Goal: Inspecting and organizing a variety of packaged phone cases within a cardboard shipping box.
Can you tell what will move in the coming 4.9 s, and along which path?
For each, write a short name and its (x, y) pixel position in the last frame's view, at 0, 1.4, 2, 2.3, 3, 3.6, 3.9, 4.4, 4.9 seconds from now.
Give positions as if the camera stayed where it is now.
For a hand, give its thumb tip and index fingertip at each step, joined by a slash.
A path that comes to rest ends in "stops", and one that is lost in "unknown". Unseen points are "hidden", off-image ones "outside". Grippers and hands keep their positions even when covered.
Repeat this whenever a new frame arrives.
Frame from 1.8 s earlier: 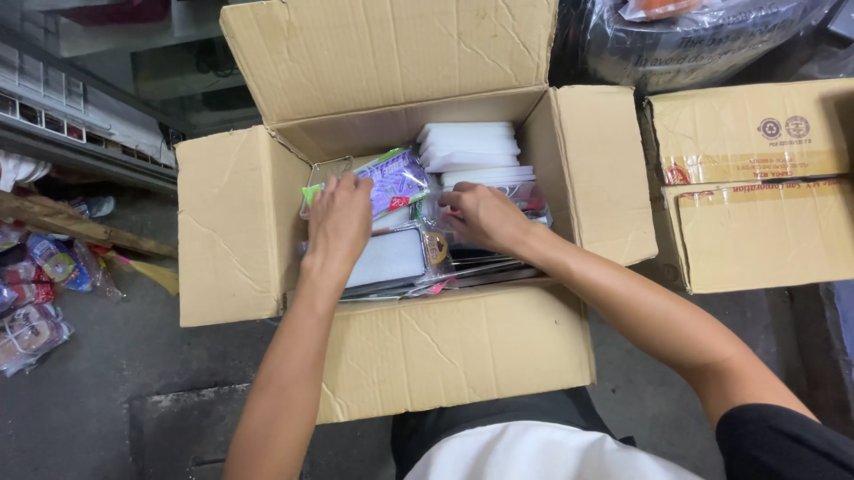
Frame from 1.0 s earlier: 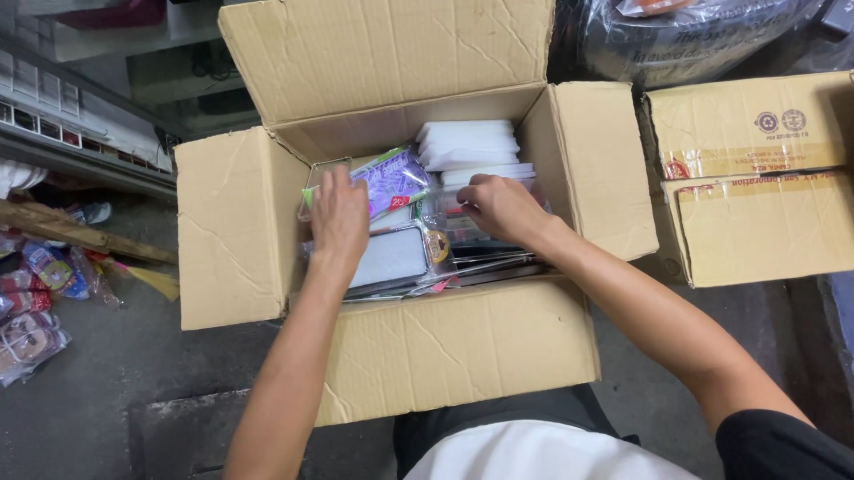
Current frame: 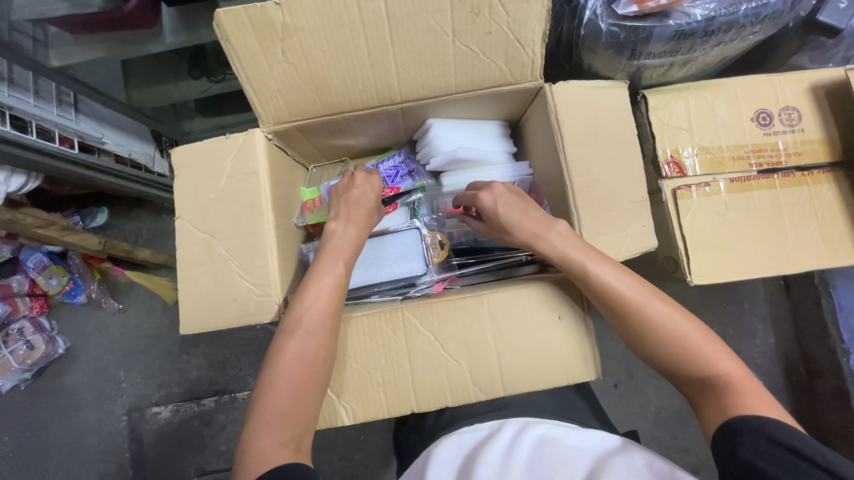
purple phone case: (379, 179) (374, 183) (376, 178) (375, 175) (385, 156) (446, 168) (469, 175) (549, 175) (582, 187)
clear plastic bag with pink tab: (480, 208) (486, 205) (488, 203) (491, 204) (499, 203) (444, 164) (466, 164) (557, 174) (592, 186)
left hand: (368, 198)/(370, 183) (371, 201)/(371, 187) (381, 199)/(371, 187) (381, 190)/(385, 166) (364, 177)/(370, 166) (426, 190)/(411, 165) (464, 196)/(443, 162) (500, 196)/(476, 155) (475, 175)/(472, 157)
right hand: (461, 219)/(459, 209) (467, 233)/(452, 216) (478, 235)/(471, 218) (484, 235)/(477, 221) (500, 232)/(492, 218) (486, 229)/(480, 166) (514, 203)/(513, 164) (578, 201)/(584, 166) (608, 211)/(613, 179)

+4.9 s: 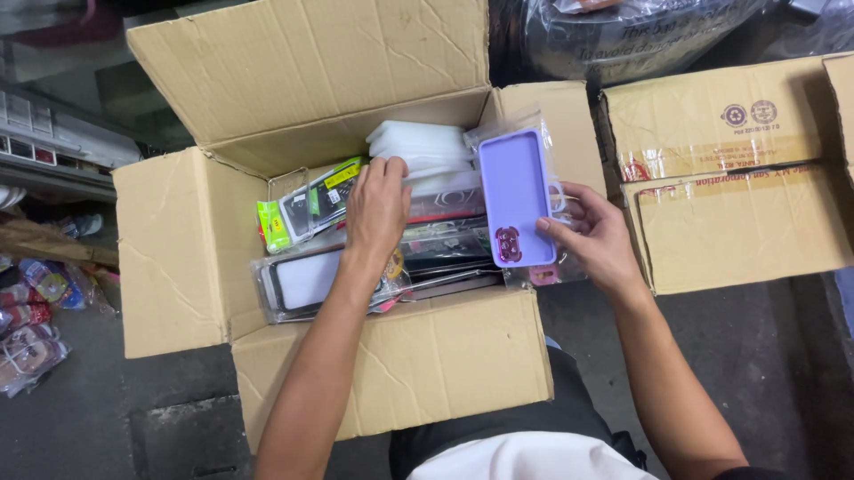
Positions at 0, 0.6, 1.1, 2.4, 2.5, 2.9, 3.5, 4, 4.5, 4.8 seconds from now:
purple phone case: (516, 199) (522, 200) (527, 197) (498, 222) (501, 223) (486, 216) (476, 218) (478, 201) (409, 210) (442, 233)
clear plastic bag with pink tab: (526, 197) (532, 197) (537, 194) (502, 204) (503, 205) (490, 203) (481, 204) (491, 194) (548, 163) (544, 170)
white foam insert: hidden (444, 167) (443, 152) (447, 192) (453, 198) (483, 216) (476, 219) (478, 201) (411, 210) (444, 232)
stack of white foam inserts: (420, 147) (434, 148) (450, 163) hidden hidden (441, 181) stops
left hand: (409, 189)/(402, 172) (430, 175)/(423, 168) (424, 166)/(416, 149) (395, 186)/(385, 153) (403, 180)/(400, 149) (442, 187)/(439, 161) (451, 190)/(419, 161) (477, 217)/(450, 182) (404, 218)/(377, 190) (436, 238)/(416, 206)
right hand: (542, 223)/(549, 189) (549, 223)/(554, 187) (556, 222)/(561, 186) (529, 227)/(520, 192) (527, 228)/(516, 193) (519, 229)/(507, 192) (512, 235)/(503, 198) (512, 224)/(517, 185) (572, 182)/(574, 161) (571, 191)/(570, 167)

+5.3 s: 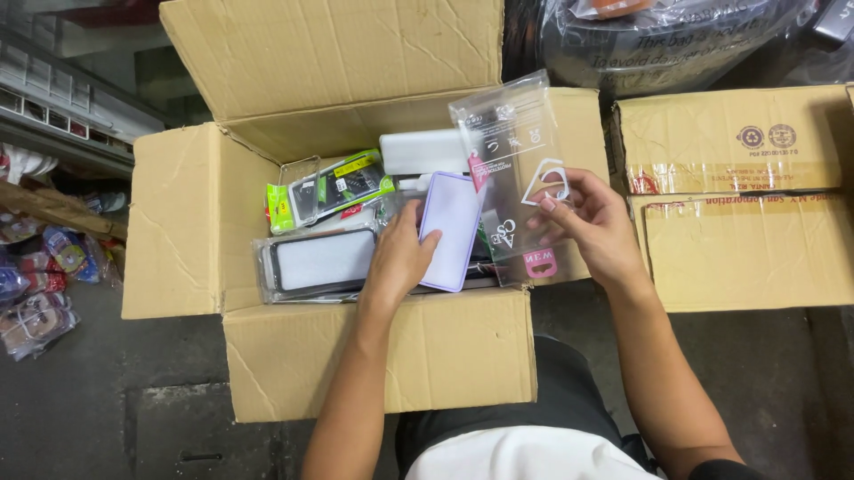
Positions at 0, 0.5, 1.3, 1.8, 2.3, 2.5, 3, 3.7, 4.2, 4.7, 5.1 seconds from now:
clear plastic bag with pink tab: (520, 180) (488, 212) (492, 218) (512, 214) (508, 209) (501, 209) (493, 205) (517, 222) (520, 215) (520, 213) (521, 208)
left hand: (438, 231)/(417, 201) (432, 199)/(400, 163) (425, 199)/(419, 188) (452, 211)/(456, 211) (442, 208)/(448, 208) (438, 207)/(442, 205) (435, 203)/(422, 192) (484, 250)/(478, 241) (481, 245)/(477, 212) (479, 244)/(479, 214) (480, 222)/(478, 200)
right hand: (548, 201)/(544, 180) (527, 230)/(519, 205) (531, 228)/(534, 191) (489, 261)/(511, 159) (489, 257)/(502, 160) (495, 241)/(505, 164) (494, 240)/(505, 167) (510, 264)/(507, 184) (519, 255)/(515, 178) (522, 252)/(520, 177) (525, 248)/(517, 178)

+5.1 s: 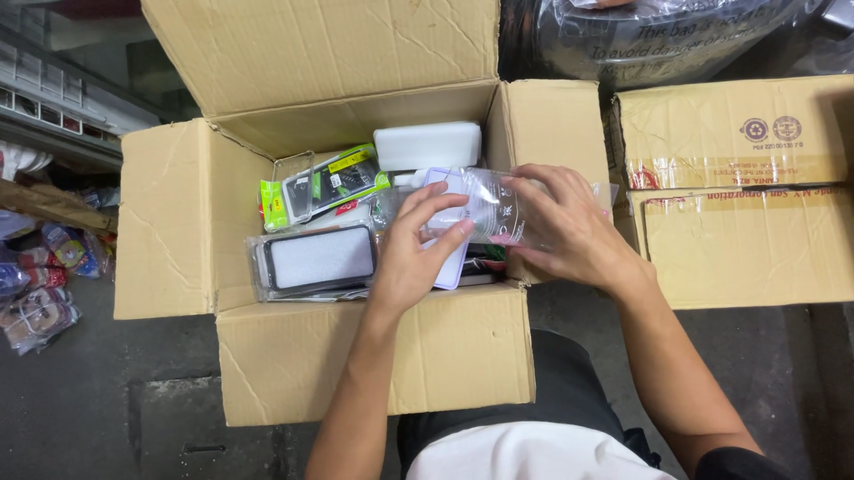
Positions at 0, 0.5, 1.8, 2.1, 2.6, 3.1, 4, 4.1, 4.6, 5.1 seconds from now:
purple phone case: (444, 227) (444, 227) (439, 225) (397, 195) (345, 180) (372, 183) (408, 184) (424, 188) (471, 197) (483, 198)
clear plastic bag with pink tab: (510, 211) (505, 210) (523, 201) (517, 203) (511, 211) (509, 213) (507, 212) (506, 212) (490, 204) (487, 200)
white foam insert: (444, 227) (444, 227) (440, 225) (397, 195) (345, 180) (372, 183) (408, 184) (424, 188) (471, 197) (483, 198)
left hand: (468, 225)/(466, 203) (446, 200)/(443, 183) (432, 229)/(422, 208) (391, 215)/(369, 185) (342, 207)/(260, 166) (366, 215)/(286, 175) (379, 209)/(330, 164) (388, 212)/(347, 168) (423, 221)/(402, 180) (420, 220)/(413, 200)
right hand: (515, 251)/(505, 180) (509, 251)/(493, 181) (530, 243)/(536, 166) (527, 246)/(530, 169) (527, 261)/(520, 180) (514, 262)/(511, 181) (508, 257)/(506, 181) (503, 255)/(504, 179) (491, 250)/(506, 169) (496, 247)/(515, 170)

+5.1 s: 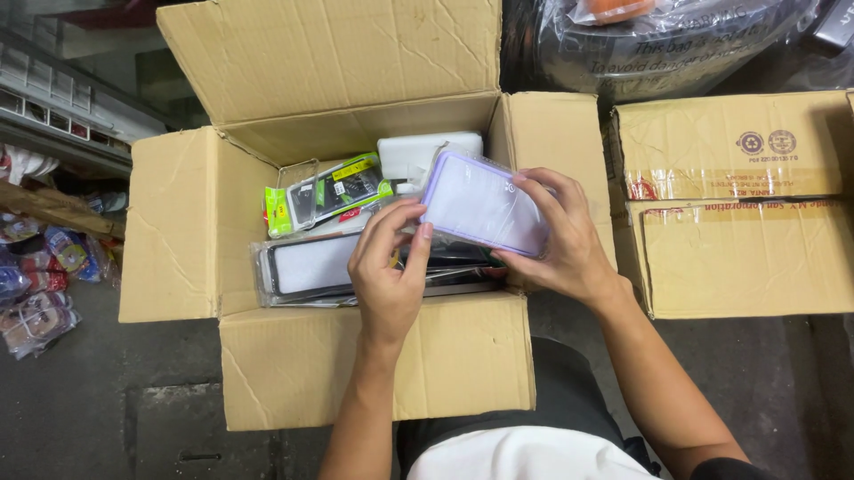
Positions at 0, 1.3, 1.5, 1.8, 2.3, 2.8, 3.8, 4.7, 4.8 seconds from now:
purple phone case: (487, 204) (492, 215) (493, 223) (491, 229) (485, 236) (489, 237) (485, 250) (475, 244) (477, 245)
clear plastic bag with pink tab: (491, 207) (492, 215) (494, 223) (494, 234) (486, 241) (489, 242) (485, 253) (473, 249) (474, 250)
white foam insert: (487, 204) (492, 215) (493, 223) (491, 229) (485, 236) (489, 237) (485, 250) (475, 244) (477, 245)
left hand: (424, 225)/(418, 205) (426, 207)/(384, 163) (434, 188)/(430, 160) (445, 184)/(448, 169) (451, 190)/(456, 180) (453, 207)/(454, 180) (426, 192)/(436, 185) (472, 205)/(439, 174) (474, 209)/(440, 179)
right hand: (499, 252)/(518, 177) (518, 220)/(522, 176) (520, 231)/(521, 186) (507, 210)/(503, 165) (508, 173)/(499, 160) (503, 183)/(496, 152) (494, 195)/(498, 165) (484, 178)/(488, 160) (484, 178)/(487, 161)

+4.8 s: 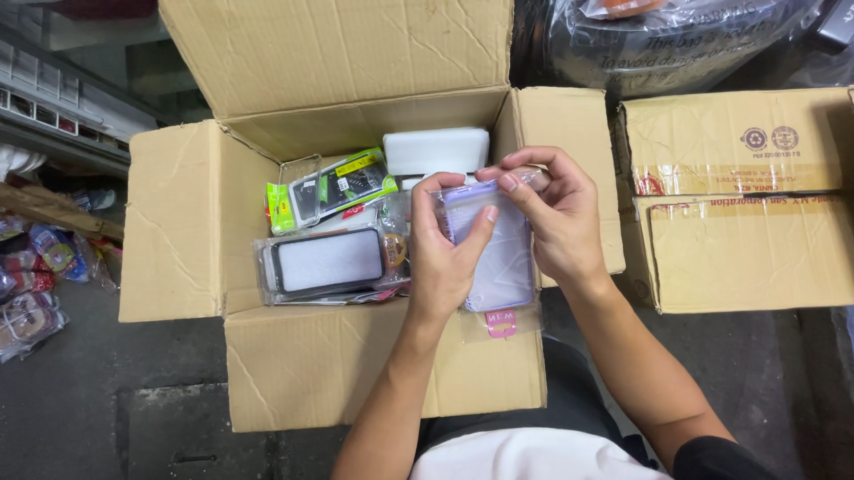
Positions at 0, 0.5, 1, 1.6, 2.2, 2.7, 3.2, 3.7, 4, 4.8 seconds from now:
purple phone case: (491, 247) (487, 244) (447, 228) (340, 210) (338, 237) (317, 262) (315, 260) (322, 256) stops
clear plastic bag with pink tab: (492, 252) (488, 250) (446, 235) (338, 210) (339, 239) (321, 262) (320, 260) (329, 255) stops
white foam insert: (491, 247) (487, 244) (447, 228) (340, 210) (338, 237) (317, 262) (315, 260) (322, 256) stops
phone case in green packaging: (330, 189) (330, 189) (330, 189) (330, 189) (330, 189) (330, 189) (330, 189) (306, 180) (297, 181) (294, 185)
left hand: (493, 210)/(458, 179) (492, 213)/(457, 181) (436, 208)/(417, 179) (274, 214)/(229, 177) (266, 247)/(235, 200) (263, 262)/(277, 234) (276, 241)/(278, 221) (291, 216)/(292, 203) (267, 206)/(260, 200) (235, 188)/(225, 184)
right hand: (506, 179)/(509, 161) (499, 178)/(501, 162) (453, 179)/(455, 129) (394, 217)/(382, 201) (360, 213)/(351, 202) (329, 240)/(320, 227) (343, 254)/(325, 227) (347, 215)/(336, 201) (347, 202)/(338, 187) (341, 201)/(319, 177)

